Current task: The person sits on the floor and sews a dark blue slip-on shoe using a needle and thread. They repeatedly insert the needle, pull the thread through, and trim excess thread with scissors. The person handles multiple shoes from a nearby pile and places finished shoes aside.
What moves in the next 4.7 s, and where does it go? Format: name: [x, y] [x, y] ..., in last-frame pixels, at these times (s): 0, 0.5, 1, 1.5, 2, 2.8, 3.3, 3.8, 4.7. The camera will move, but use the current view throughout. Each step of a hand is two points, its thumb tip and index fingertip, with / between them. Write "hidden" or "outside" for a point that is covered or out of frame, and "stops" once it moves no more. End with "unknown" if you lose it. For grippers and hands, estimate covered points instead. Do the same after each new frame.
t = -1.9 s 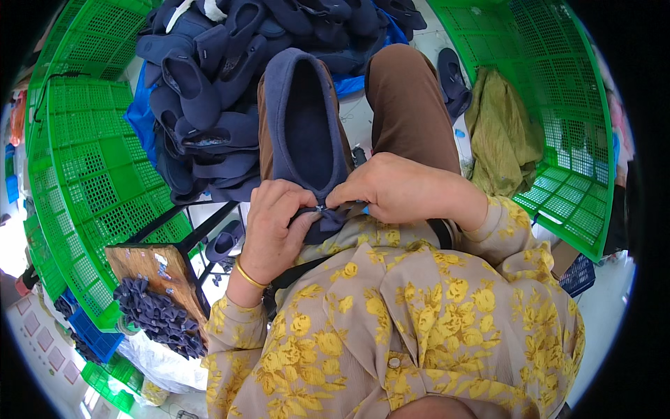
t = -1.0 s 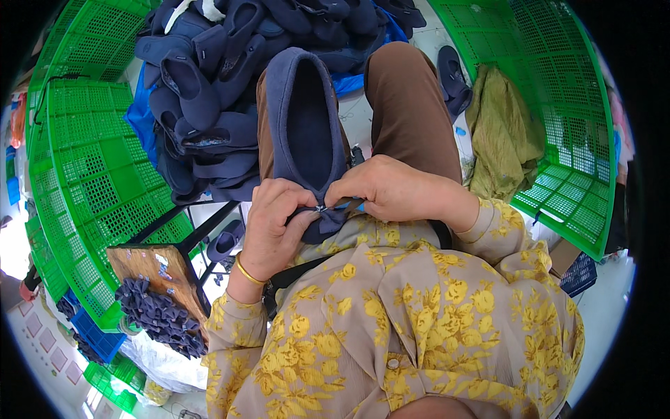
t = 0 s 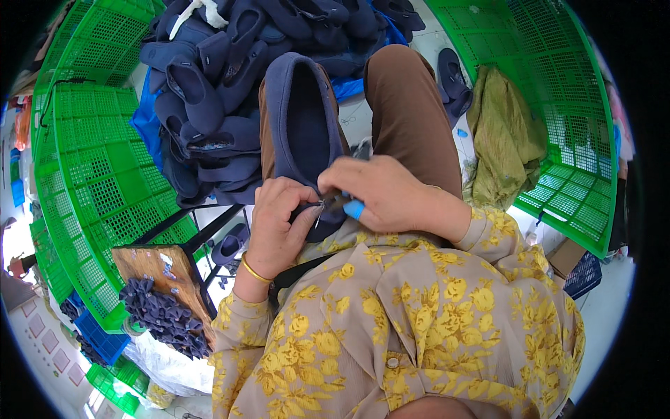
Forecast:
black metal thread snips: [343, 191] [332, 211] [340, 193] [484, 99] [356, 195] [333, 188] [334, 186] [315, 194] [309, 187]
sewing needle with thread: [318, 217] [312, 216] [354, 196] [440, 153] [330, 195] [318, 191] [316, 197] hidden hidden
left hand: [313, 212]/[314, 201] [314, 208]/[314, 198] [311, 202]/[311, 193] [315, 209]/[311, 201] [315, 210]/[312, 204] [312, 208]/[308, 202] [310, 212]/[308, 206] [309, 216]/[307, 210] [308, 212]/[301, 207]
right hand: [347, 203]/[326, 191] [342, 214]/[322, 205] [335, 211]/[325, 209] [478, 97]/[462, 100] [363, 202]/[341, 193] [343, 195]/[329, 188] [337, 191]/[320, 189] [323, 200]/[306, 184] [311, 194]/[304, 188]

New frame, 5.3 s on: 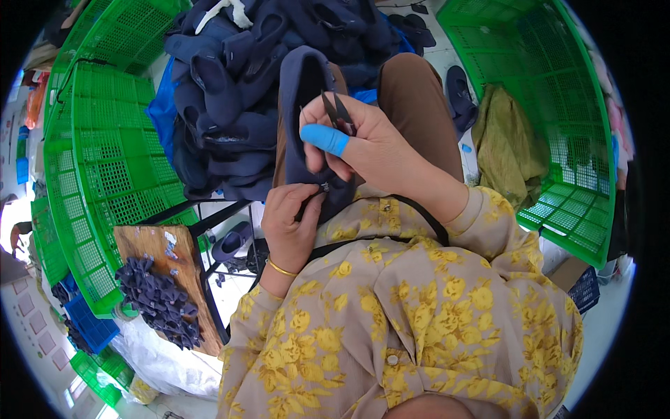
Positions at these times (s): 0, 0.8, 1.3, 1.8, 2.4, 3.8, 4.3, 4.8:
dark blue slip-on shoe with bow: [298, 131] [316, 130] [315, 129] [316, 129] [317, 129] [313, 122] [318, 122] [286, 126]
black metal thread snips: [341, 118] [352, 186] [337, 188] [338, 192] [340, 188] [330, 170] [337, 149] [415, 141]
sewing needle with thread: [301, 111] [331, 186] [323, 185] hidden hidden hidden hidden hidden
left hand: [318, 198]/[315, 191] [315, 197]/[313, 190] [314, 200]/[312, 191] [318, 204]/[317, 197] [320, 204]/[321, 197] [317, 201]/[317, 196] [312, 200]/[314, 193] [317, 161]/[309, 161]
right hand: [309, 142]/[305, 138] [361, 193]/[349, 192] [346, 194]/[341, 191] [348, 199]/[337, 186] [341, 194]/[338, 183] [329, 186]/[327, 183] [312, 162]/[303, 162] [375, 144]/[369, 141]

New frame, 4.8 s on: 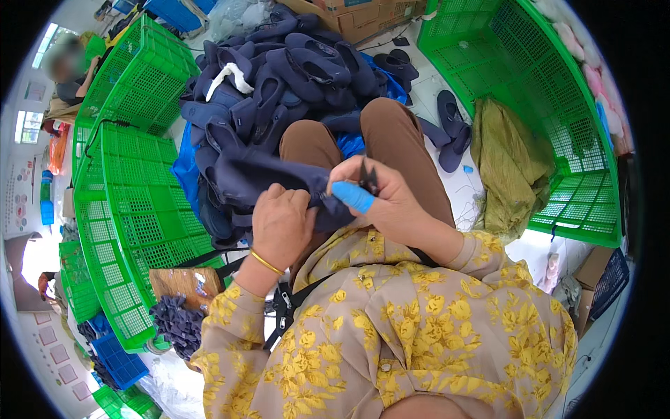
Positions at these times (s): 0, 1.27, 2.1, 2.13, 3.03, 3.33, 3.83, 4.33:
dark blue slip-on shoe with bow: [283, 183] [340, 215] [352, 213] [352, 213] [363, 205] [354, 207] stops
black metal thread snips: [368, 181] [425, 216] [407, 177] [405, 179] [452, 202] [423, 199] [391, 197] [387, 194]
sewing needle with thread: hidden hidden hidden hidden hidden [397, 194] [370, 189] [364, 189]
left hand: [311, 208]/[304, 209] [349, 179]/[335, 189] [375, 154]/[359, 173] [373, 153]/[358, 172] [370, 173]/[363, 174] [355, 182]/[350, 179] [351, 182]/[351, 177] [349, 180]/[352, 175]
right hand: [336, 191]/[333, 189] [413, 218]/[416, 213] [377, 188]/[405, 191] [376, 190]/[404, 192] [440, 203]/[443, 197] [408, 201]/[408, 194] [377, 201]/[377, 204] [372, 198]/[371, 197]

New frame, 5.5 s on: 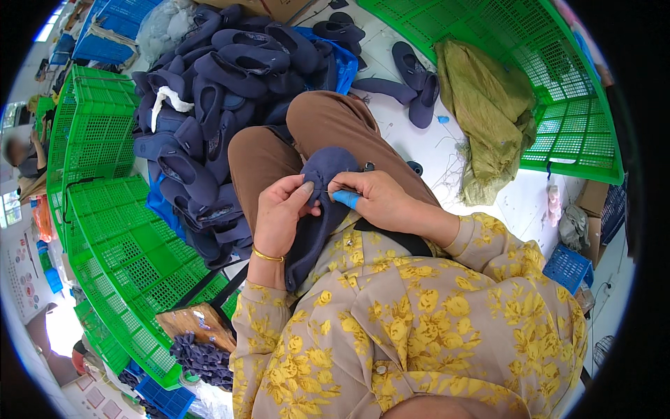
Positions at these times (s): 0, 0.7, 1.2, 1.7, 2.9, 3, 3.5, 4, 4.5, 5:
black metal thread snips: [354, 188] [358, 186] [355, 182] [343, 184] [408, 140] [429, 163] [355, 282] [354, 187] [343, 189] [367, 165]
sewing needle with thread: [325, 191] [328, 191] [327, 191] hidden [351, 154] [368, 176] hidden hidden hidden hidden
left hand: [308, 184]/[316, 179] [312, 185]/[320, 181] [319, 188]/[324, 184] [323, 189]/[327, 184] [317, 179]/[319, 184] [319, 179]/[320, 184] [328, 191]/[322, 193] [321, 203]/[322, 201] [321, 194]/[324, 194] [311, 193]/[314, 195]
right hand: [337, 197]/[334, 194] [343, 197]/[334, 190] [338, 196]/[337, 180] [341, 194]/[331, 186] [359, 167]/[354, 164] [383, 188]/[377, 185] [373, 300]/[336, 305] [358, 197]/[343, 190] [345, 193]/[330, 190] [355, 175]/[349, 167]

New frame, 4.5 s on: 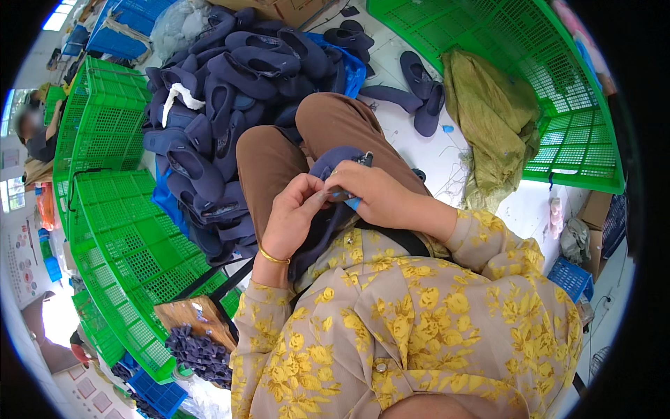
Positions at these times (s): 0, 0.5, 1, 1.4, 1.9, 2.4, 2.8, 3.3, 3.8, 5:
dark blue slip-on shoe with bow: [323, 218] [325, 212] [333, 210] [332, 210] [325, 217] [328, 217] [331, 213] [337, 207] [334, 206] [330, 211]
black metal thread snips: [345, 188] [369, 166] [391, 163] [386, 227] [350, 188] [361, 173] [383, 160] [377, 170] [382, 161] [353, 185]
left hand: [324, 193]/[327, 192] [315, 190]/[317, 192] [333, 191]/[318, 191] [341, 192]/[330, 200] [327, 201]/[327, 196] [330, 198]/[331, 197] [328, 197]/[326, 194] [334, 194]/[334, 189] [326, 191]/[324, 190] [324, 192]/[321, 191]
right hand: [347, 193]/[332, 188] [357, 175]/[352, 167] [369, 165]/[366, 159] [372, 261]/[358, 251] [359, 197]/[337, 190] [341, 177]/[341, 172] [355, 162]/[355, 160] [349, 176]/[349, 174] [365, 171]/[366, 159] [361, 206]/[356, 194]

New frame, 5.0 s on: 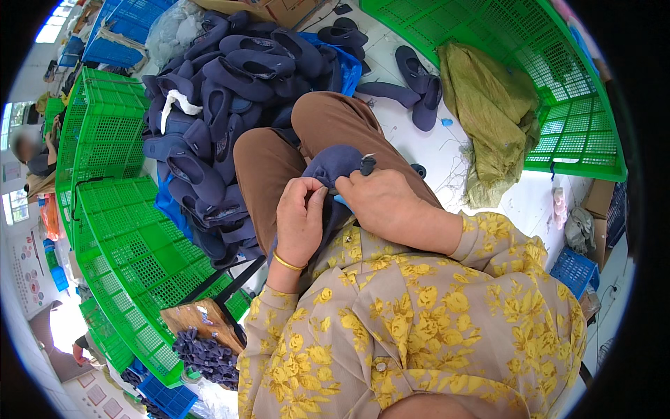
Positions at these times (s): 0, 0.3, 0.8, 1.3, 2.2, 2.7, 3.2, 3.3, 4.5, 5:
dark blue slip-on shoe with bow: [329, 211] [328, 210] [313, 214] [259, 195] [260, 215] [89, 325] hidden hidden hidden hidden
plain dark blue slip-on shoe: [195, 177] [195, 177] [195, 177] [195, 177] [195, 177] [195, 177] [194, 169] [197, 172] [302, 194] [302, 194]
black metal thread snips: [351, 183] [353, 180] [354, 170] [323, 178] [305, 177] [334, 138] [405, 121] [407, 125] [490, 124] [389, 194]
left hand: [322, 191]/[319, 190] [318, 189]/[317, 189] [289, 209]/[282, 198] [249, 216]/[241, 222] [302, 259]/[288, 253] [113, 343]/[110, 338] [213, 184]/[204, 174] [218, 190]/[212, 183] [342, 237]/[342, 233] [321, 224]/[323, 211]
right hand: [360, 204]/[354, 192] [360, 200]/[357, 190] [351, 181]/[339, 173] [305, 197]/[307, 174] [290, 192]/[294, 187] [321, 145]/[323, 148] [389, 120]/[394, 118] [390, 124]/[395, 122] [471, 126]/[470, 120] [382, 200]/[377, 188]

